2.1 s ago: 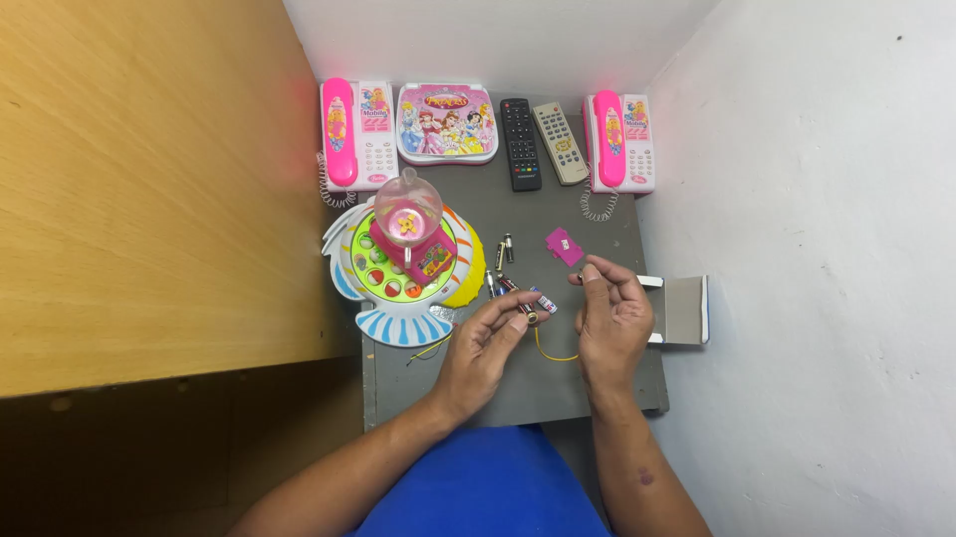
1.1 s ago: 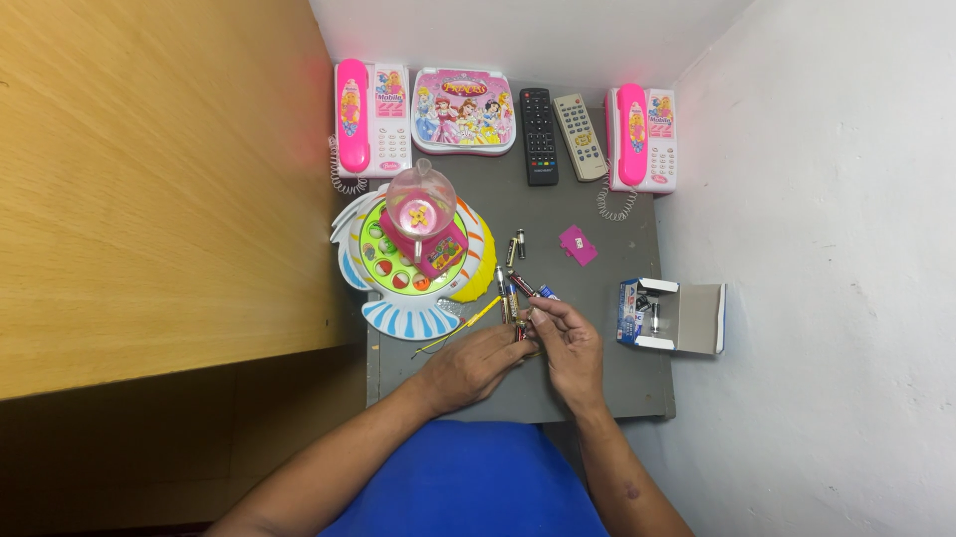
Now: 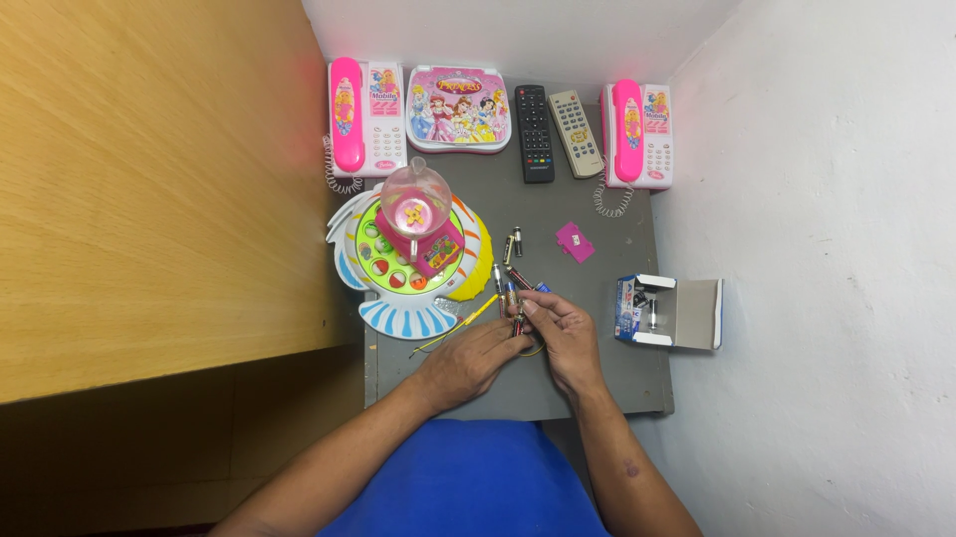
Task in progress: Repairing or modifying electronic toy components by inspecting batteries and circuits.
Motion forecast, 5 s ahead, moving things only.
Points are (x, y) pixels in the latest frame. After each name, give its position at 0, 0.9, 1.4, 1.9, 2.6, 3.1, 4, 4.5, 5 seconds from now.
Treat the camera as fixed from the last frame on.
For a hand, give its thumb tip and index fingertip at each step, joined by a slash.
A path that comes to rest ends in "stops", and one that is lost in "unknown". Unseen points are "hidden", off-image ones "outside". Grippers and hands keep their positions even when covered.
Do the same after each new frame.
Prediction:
blue and white battery: (542, 288) (542, 288) (542, 288) (541, 278) (538, 264) (530, 289) (547, 307) (562, 339) (562, 338)
red and black battery: (517, 324) (538, 300) stops
yellow test wire with small bulb: (530, 352) (546, 366) (541, 364) (546, 366) (552, 375) (553, 355) (570, 345) (569, 315) (568, 314)
left hand: (506, 355)/(529, 337) (522, 317)/(539, 298) (530, 323)/(535, 303) (548, 309)/(563, 290) (537, 280)/(546, 274) (515, 280)/(538, 276) (559, 331)/(556, 296) (552, 372)/(578, 344) (553, 371)/(579, 345)
right hand: (529, 306)/(520, 293) (565, 314)/(571, 300) (566, 313)/(573, 298) (576, 317)/(584, 301) (581, 324)/(580, 309) (593, 288)/(589, 272) (585, 273)/(581, 255) (572, 311)/(558, 293) (573, 311)/(557, 294)

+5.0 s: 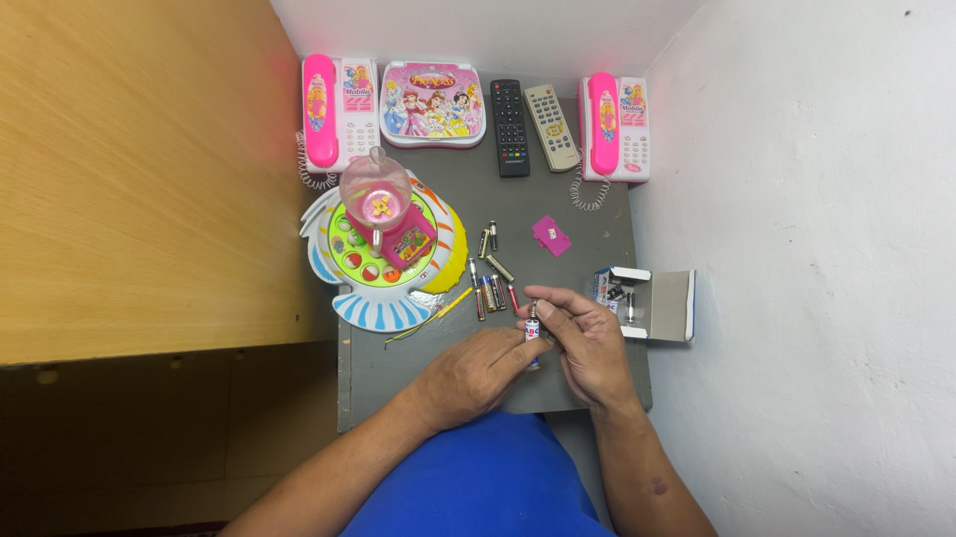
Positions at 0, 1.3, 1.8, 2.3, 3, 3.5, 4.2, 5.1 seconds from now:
pink toy blender with clear jug: (387, 210) (387, 210) (387, 210) (387, 228) (404, 229) (434, 256) (439, 273) (467, 302)
blue and white battery: (532, 336) (515, 301) (490, 296) (520, 322) (544, 289) (526, 288) (469, 308) (483, 320)
yellow test wire with small bulb: (535, 312) (514, 281) (519, 340) (519, 350) (519, 365) (519, 365) hidden hidden
left hand: (523, 369)/(548, 342) (511, 338)/(524, 309) (485, 327)/(486, 321) (413, 264)/(318, 239) (376, 194)/(426, 197) (408, 233)/(462, 227) (403, 246)/(465, 244) (448, 271)/(492, 279)
right hand: (546, 309)/(530, 291) (522, 280)/(507, 270) (521, 287)/(527, 271) (518, 316)/(512, 312) (542, 302)/(550, 278) (534, 302)/(533, 279) (465, 339)/(479, 320) (477, 324)/(497, 272)

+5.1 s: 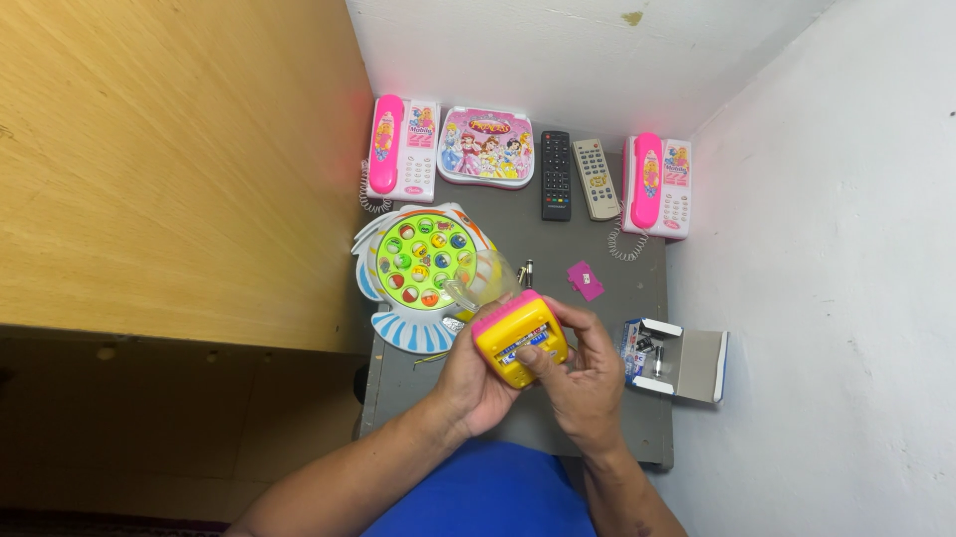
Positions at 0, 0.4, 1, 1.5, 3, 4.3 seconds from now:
pink toy blender with clear jug: (511, 328) (522, 336) (535, 329) (542, 343) (523, 324) (512, 324)
blue and white battery: (526, 348) (527, 350) (537, 345) (546, 353) hidden hidden
left hand: (497, 297)/(537, 310) (500, 306)/(545, 314) (516, 332)/(511, 300) (532, 343)/(520, 312) (491, 375)/(494, 361) (529, 422)/(465, 302)
right hand: (522, 351)/(545, 304) (540, 335)/(542, 301) (542, 341)/(563, 292) (567, 333)/(564, 301) (545, 396)/(553, 374) (497, 388)/(536, 337)

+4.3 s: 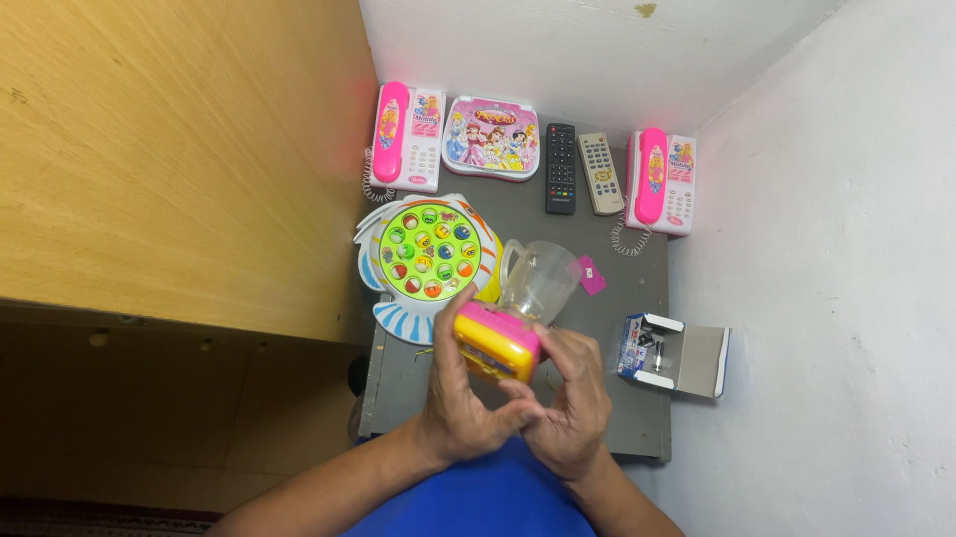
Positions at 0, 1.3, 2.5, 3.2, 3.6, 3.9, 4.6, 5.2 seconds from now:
pink toy blender with clear jug: (515, 316) (512, 333) (491, 335) (511, 358) (483, 348) (430, 326) (410, 315) (423, 331)
blue and white battery: hidden hidden hidden hidden hidden hidden (387, 314) (419, 327)
left hand: (533, 414)/(469, 293) (465, 331)/(480, 267) (482, 293)/(467, 267) (463, 364)/(477, 316) (433, 345)/(454, 308) (353, 314)/(406, 290) (391, 315)/(395, 281) (419, 328)/(425, 292)
right hand: (499, 381)/(540, 330) (545, 406)/(538, 331) (476, 398)/(490, 362) (560, 360)/(542, 334) (566, 338)/(530, 327) (590, 311)/(579, 306) (564, 304)/(582, 291) (572, 269)/(579, 250)

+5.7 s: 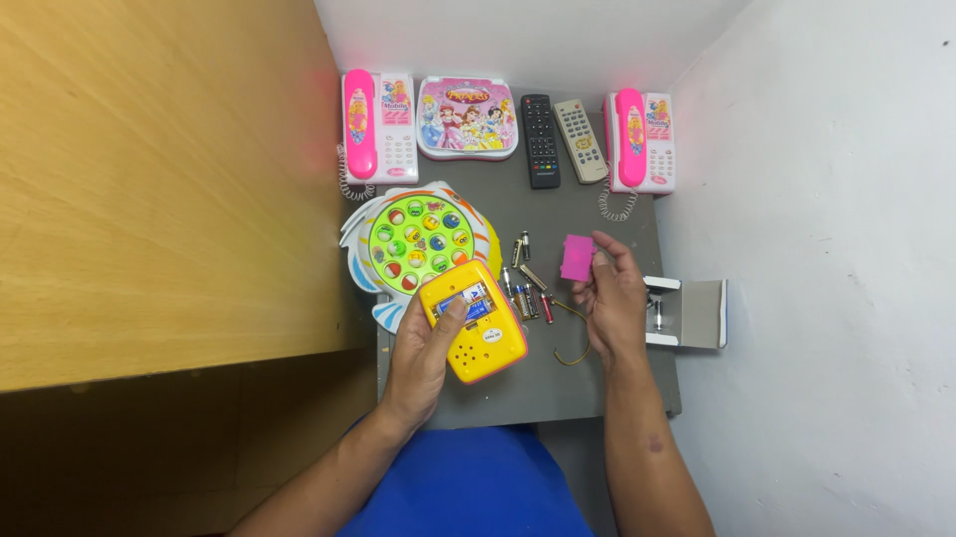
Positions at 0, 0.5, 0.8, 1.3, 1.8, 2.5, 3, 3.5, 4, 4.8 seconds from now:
pink toy blender with clear jug: (472, 321) (492, 313) (487, 315) (501, 328) (501, 329) (510, 334) (519, 349) (523, 352) (521, 355) (526, 306)
blue and white battery: (474, 310) (493, 306) (486, 308) hidden hidden hidden hidden hidden hidden hidden
pink battery cover: (577, 258) (585, 283) (575, 281) (506, 324) (504, 322) (507, 328) (516, 345) (520, 346) (518, 348) hidden
left hand: (459, 303)/(468, 276) (463, 301)/(478, 275) (458, 303)/(472, 277) (453, 310)/(481, 294) (454, 310)/(484, 300) (510, 354)/(500, 298) (518, 370)/(502, 307) (511, 364)/(506, 312) (514, 365)/(508, 317) (510, 383)/(536, 360)
right hand: (598, 256)/(593, 235) (589, 309)/(601, 270) (590, 304)/(584, 277) (525, 355)/(504, 334) (527, 357)/(503, 331) (549, 338)/(543, 298) (548, 351)/(546, 307) (559, 329)/(543, 308) (556, 336)/(539, 306) (554, 343)/(548, 299)

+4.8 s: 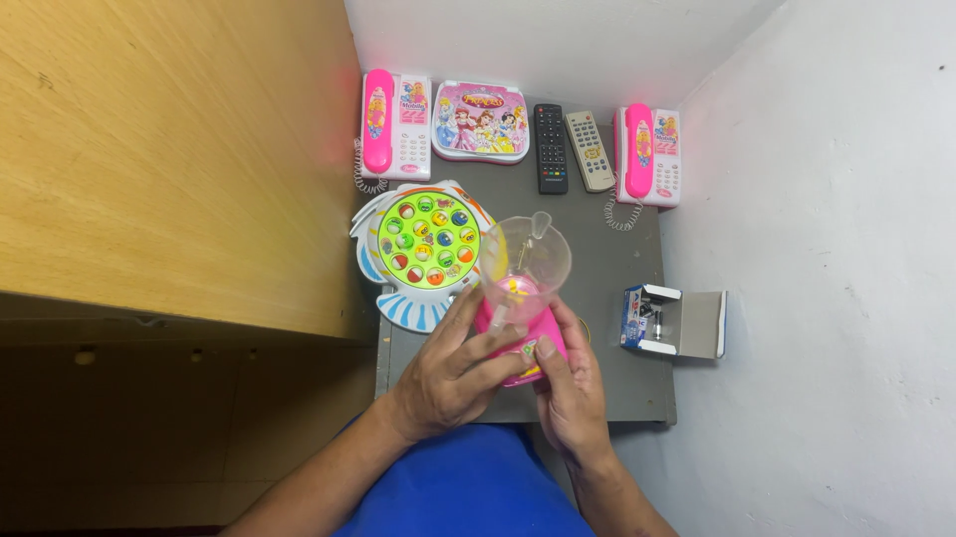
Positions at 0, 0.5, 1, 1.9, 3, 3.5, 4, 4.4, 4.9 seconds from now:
pink toy blender with clear jug: (521, 303) (524, 310) (538, 312) (589, 249) stops
beige remote control: (590, 151) (590, 151) (590, 151) (590, 151) (576, 146) (564, 145) (563, 140) (567, 145) (568, 133)
left hand: (500, 376)/(527, 352) (485, 319)/(482, 282) (499, 322)/(494, 284) (507, 325)/(509, 301) (594, 185)/(588, 174) (584, 193)/(580, 169) (584, 189)/(577, 145) (578, 191)/(583, 158) (570, 167)/(572, 153)
right hand: (546, 341)/(544, 298) (545, 325)/(533, 295) (511, 332)/(538, 299) (558, 257)/(603, 242) (547, 332)/(563, 318) stops

